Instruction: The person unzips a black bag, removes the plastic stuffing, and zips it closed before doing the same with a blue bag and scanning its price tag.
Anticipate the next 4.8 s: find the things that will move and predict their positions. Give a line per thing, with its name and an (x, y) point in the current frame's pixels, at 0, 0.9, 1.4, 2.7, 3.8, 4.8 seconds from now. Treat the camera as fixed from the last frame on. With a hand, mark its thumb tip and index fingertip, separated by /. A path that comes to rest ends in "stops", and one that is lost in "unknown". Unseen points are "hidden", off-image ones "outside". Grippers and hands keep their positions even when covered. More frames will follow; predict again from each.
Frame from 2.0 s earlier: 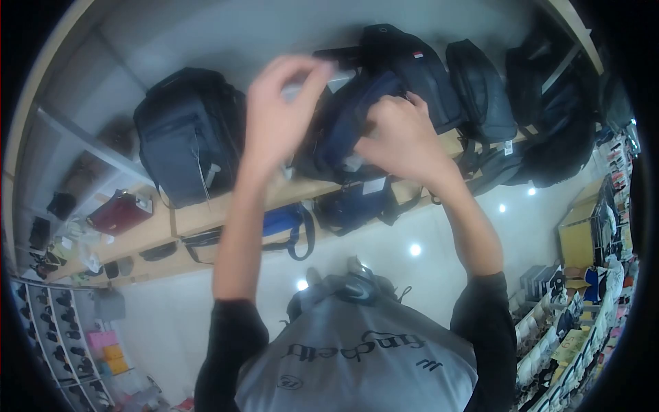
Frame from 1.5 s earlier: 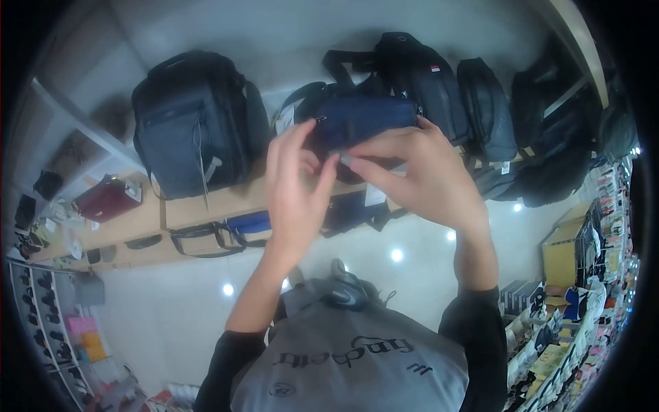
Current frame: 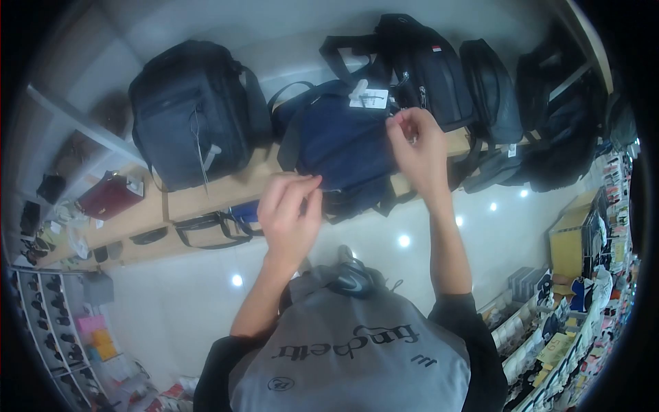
navy blue shoulder bag: (345, 142) (346, 138) (346, 137) (334, 151) (369, 121) (346, 88)
white paper hang tags: (369, 98) (379, 99) hidden hidden (394, 170) (361, 161)
left hand: (313, 186)/(314, 178) (332, 118)/(323, 111) (324, 89)/(314, 84) (370, 117)/(364, 111) (316, 70)/(303, 85) (313, 93)/(305, 81)
right hand: (387, 125)/(400, 125) (378, 169)/(374, 153) (385, 176)/(379, 163) (379, 157)/(386, 127) (408, 139)/(419, 121) (418, 82)/(416, 64)

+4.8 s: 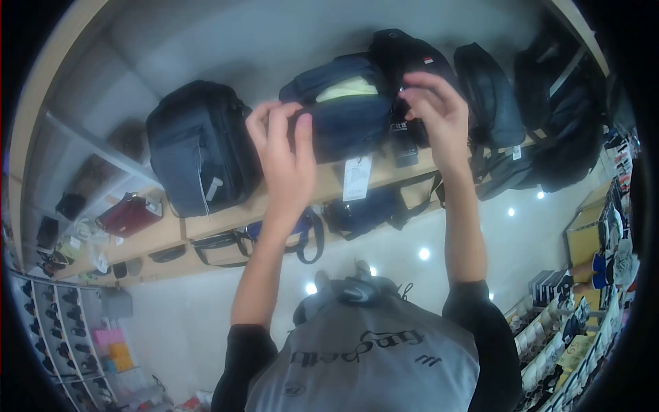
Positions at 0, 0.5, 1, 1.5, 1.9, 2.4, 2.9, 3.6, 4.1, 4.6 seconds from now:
navy blue shoulder bag: (338, 111) (353, 102) (326, 108) (330, 118) (321, 118) (323, 119) (321, 124) (341, 124) stops
white paper hang tags: (356, 178) (366, 171) (366, 169) (364, 177) (356, 186) (363, 178) (351, 182) (372, 174) stops
left hand: (307, 119)/(300, 108) (354, 102)/(343, 74) (388, 96)/(382, 75) (392, 107)/(393, 81) (389, 102)/(388, 92) (384, 89)/(381, 85) (378, 63)/(363, 75) (262, 118)/(259, 134) (281, 143)/(270, 140) (296, 158)/(292, 152)
right hand: (406, 97)/(403, 80) (389, 121)/(389, 116) (398, 78)/(392, 89) (407, 76)/(400, 88) (395, 118)/(395, 100) (388, 119)/(390, 105) (385, 126)/(387, 113) (399, 110)/(401, 101) (404, 112)/(407, 98) (398, 110)/(403, 99)

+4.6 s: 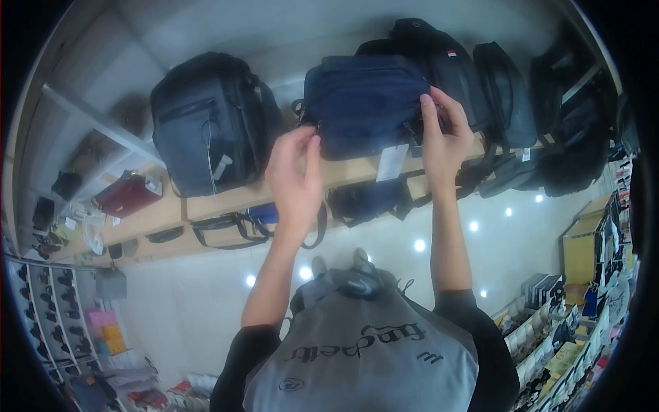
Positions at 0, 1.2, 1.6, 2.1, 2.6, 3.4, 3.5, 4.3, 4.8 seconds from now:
white paper hang tags: (391, 163) (396, 166) (404, 168) (398, 171) (395, 162) stops
dark barcode price tags: (422, 135) (422, 135) (422, 135) (422, 135) (422, 135) (428, 132) (430, 133) (445, 142) (431, 138)
left hand: (314, 139)/(310, 133) (379, 185)/(382, 182) (378, 200)/(393, 204) (372, 210)/(379, 226) (389, 240)/(390, 249) (389, 242)/(390, 252) (396, 234)/(398, 241) (445, 159)/(441, 148) (434, 151)/(426, 143)
right hand: (423, 99)/(429, 88) (405, 216)/(404, 206) (399, 191)/(392, 179) (394, 189)/(388, 183) (419, 203)/(420, 192) (431, 147)/(427, 149) (431, 148)/(430, 145) (453, 165)/(444, 159) (467, 155)/(461, 152)

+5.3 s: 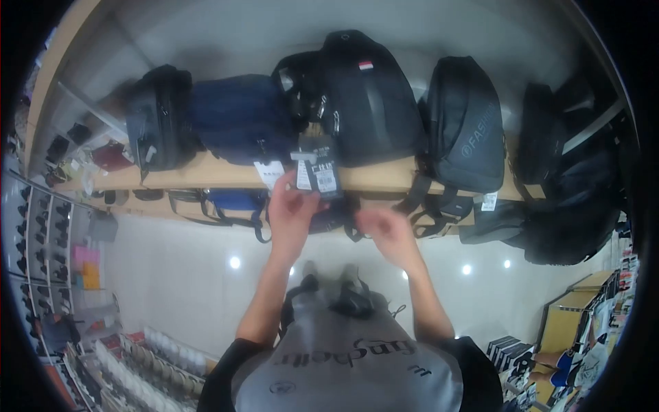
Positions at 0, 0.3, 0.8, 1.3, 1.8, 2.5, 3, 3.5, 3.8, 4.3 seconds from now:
black barcode scanner: (352, 303) (342, 300) (331, 295) (345, 289) (313, 203) (307, 208) (306, 208) (308, 211) (333, 240) (317, 224)
left hand: (316, 194)/(303, 171) (305, 193)/(290, 175) (305, 197)/(293, 181) (313, 189)/(320, 182) (316, 192)/(316, 174) stops
right hand: (362, 224)/(357, 215) (365, 308)/(353, 290) (347, 314)/(334, 288) (345, 313)/(342, 285) (333, 228)/(333, 226) (329, 235)/(334, 223) (331, 233)/(335, 222) (331, 238)/(337, 227) (341, 271)/(347, 256) (337, 251)/(346, 237)

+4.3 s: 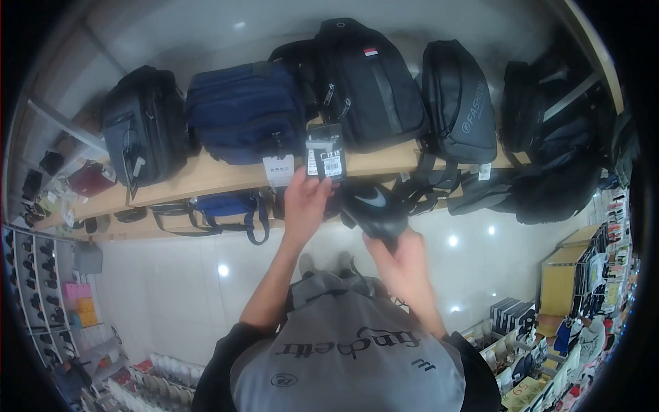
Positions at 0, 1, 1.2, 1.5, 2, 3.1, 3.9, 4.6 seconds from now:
black barcode scanner: (375, 209) (362, 194) (362, 196) (361, 196) (405, 236) (370, 284) (354, 280) (353, 284)
left hand: (327, 180)/(323, 165) (326, 180)/(323, 163) (326, 180)/(323, 163) (326, 181)/(323, 164) (331, 183)/(319, 163) (351, 285)/(355, 277) (356, 275)/(359, 270) (346, 284)/(352, 276)
right hand: (368, 237)/(372, 221) (360, 221)/(360, 208) (358, 221)/(363, 206) (358, 218)/(361, 209) (392, 268)/(394, 252) (378, 296)/(364, 269) (361, 304)/(351, 276) (358, 303)/(351, 282)

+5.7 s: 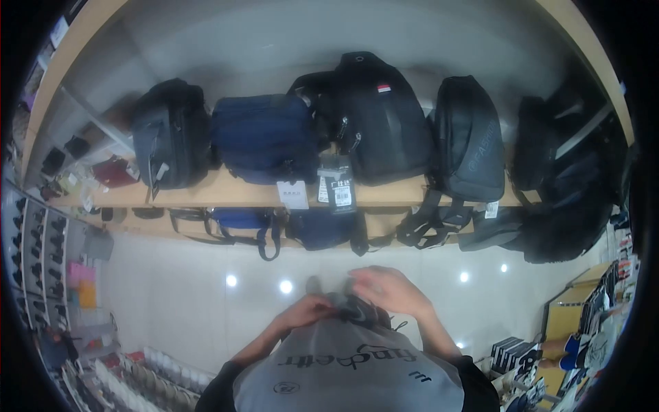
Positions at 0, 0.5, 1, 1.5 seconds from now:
navy blue shoulder bag: (265, 139) (265, 139) (265, 129) (251, 118)
white paper hang tags: (292, 195) (292, 195) (292, 195) (280, 165)
left hand: (334, 312)/(337, 308) (305, 296)/(308, 296) (211, 218)/(208, 215) (182, 188)/(164, 174)
right hand: (357, 290)/(352, 273) (323, 196)/(333, 148) (287, 160)/(320, 124) (247, 150)/(297, 113)

